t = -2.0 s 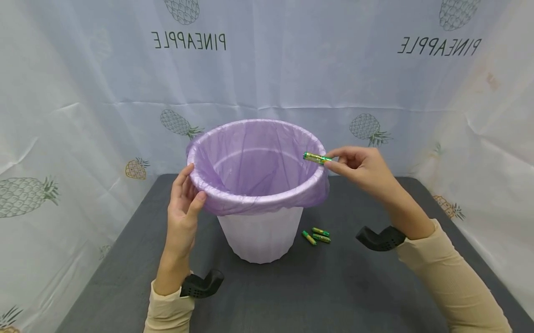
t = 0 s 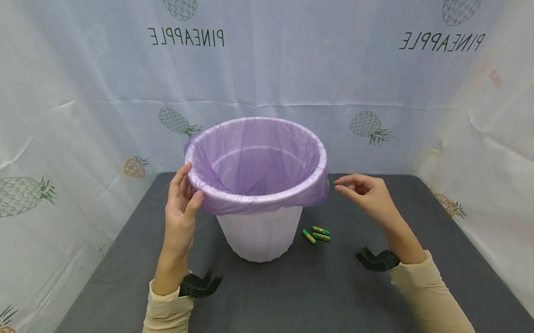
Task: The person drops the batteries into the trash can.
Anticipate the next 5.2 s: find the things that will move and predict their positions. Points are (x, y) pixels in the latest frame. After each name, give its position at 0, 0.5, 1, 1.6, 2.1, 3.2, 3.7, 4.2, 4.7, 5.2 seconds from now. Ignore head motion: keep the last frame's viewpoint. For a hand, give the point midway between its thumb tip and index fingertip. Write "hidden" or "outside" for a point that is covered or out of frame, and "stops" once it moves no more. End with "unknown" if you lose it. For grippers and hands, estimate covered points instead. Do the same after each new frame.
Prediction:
green and yellow battery: (320, 230) (320, 230) (320, 230) (320, 230) (320, 230) (320, 230) (323, 227) (324, 228) (325, 226) (329, 217)
right hand: (338, 189) (338, 201) (337, 208) (333, 217) (329, 225) (326, 232) (328, 231) (329, 234) (329, 230) (334, 222)

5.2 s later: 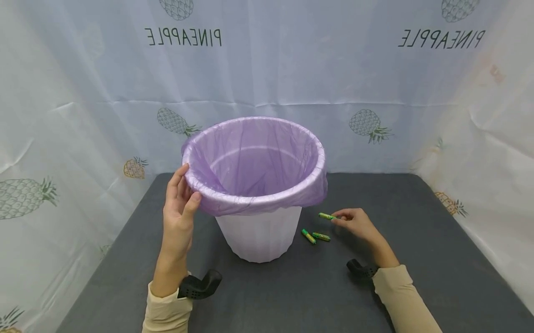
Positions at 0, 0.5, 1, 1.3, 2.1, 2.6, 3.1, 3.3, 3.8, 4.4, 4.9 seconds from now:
green and yellow battery: (328, 216) (329, 209) (333, 202) (336, 198) (340, 184) (346, 173) (350, 164) (351, 163) (337, 161) (310, 160) (306, 171)
right hand: (334, 221) (337, 213) (340, 207) (342, 203) (347, 189) (353, 179) (358, 170) (360, 168) (347, 167) (319, 167) (316, 167)

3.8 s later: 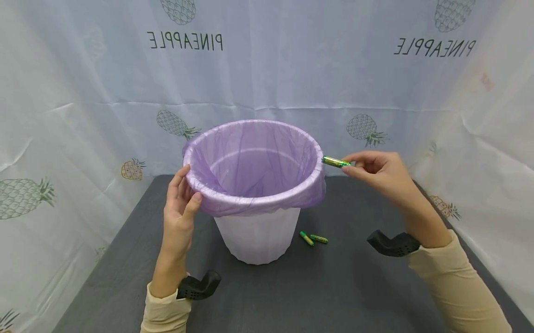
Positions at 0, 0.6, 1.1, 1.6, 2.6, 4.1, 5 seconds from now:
green and yellow battery: (336, 163) (310, 162) (306, 173) hidden hidden hidden hidden
right hand: (345, 169) (318, 169) (315, 169) (327, 171) (335, 204) (329, 227) (328, 238)

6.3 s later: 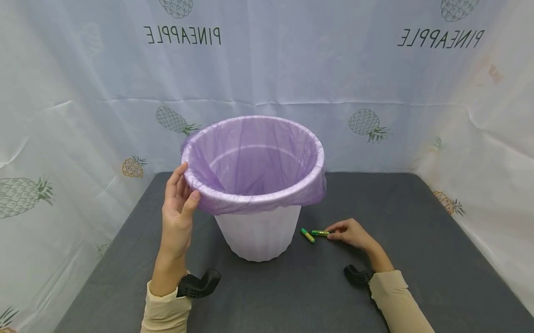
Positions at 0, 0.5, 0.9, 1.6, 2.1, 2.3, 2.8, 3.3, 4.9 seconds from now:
green and yellow battery: (321, 233) (323, 228) (324, 223) (328, 211) (333, 202) (336, 198) (341, 186) (347, 175) (321, 157)
right hand: (329, 237) (331, 232) (333, 227) (338, 215) (343, 206) (345, 201) (352, 192) (359, 181) (334, 162)

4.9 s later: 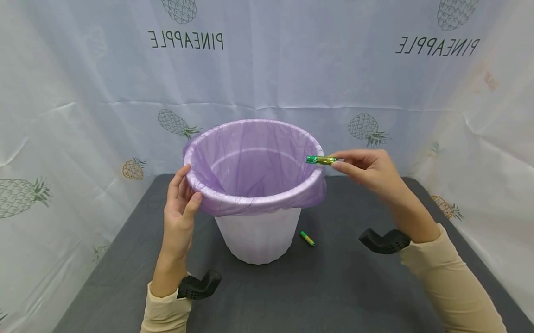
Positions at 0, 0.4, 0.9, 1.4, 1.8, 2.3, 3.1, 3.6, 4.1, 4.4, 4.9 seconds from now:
green and yellow battery: (321, 160) (310, 164) (308, 174) hidden hidden hidden hidden hidden hidden hidden hidden
right hand: (334, 165) (323, 165) (318, 165) (329, 168) (331, 182) (329, 200) (323, 221) (317, 229) (315, 238) (314, 240) (312, 244)

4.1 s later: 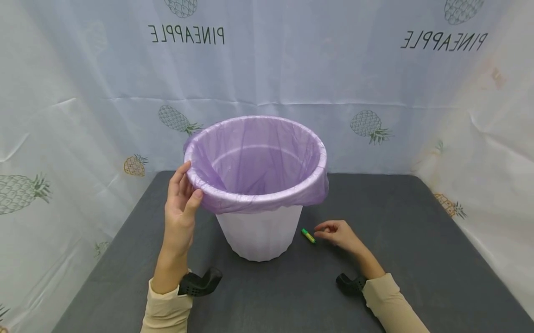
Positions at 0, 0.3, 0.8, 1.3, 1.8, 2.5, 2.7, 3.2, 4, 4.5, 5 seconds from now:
green and yellow battery: (308, 236) (308, 236) (308, 235) (309, 234) (311, 233) (312, 230) (313, 228) (316, 221) (325, 208) (332, 202) (338, 196)
right hand: (317, 235) (316, 238) (314, 241) (314, 241) (317, 238) (318, 235) (318, 234) (323, 226) (332, 214) (337, 206) (343, 199)

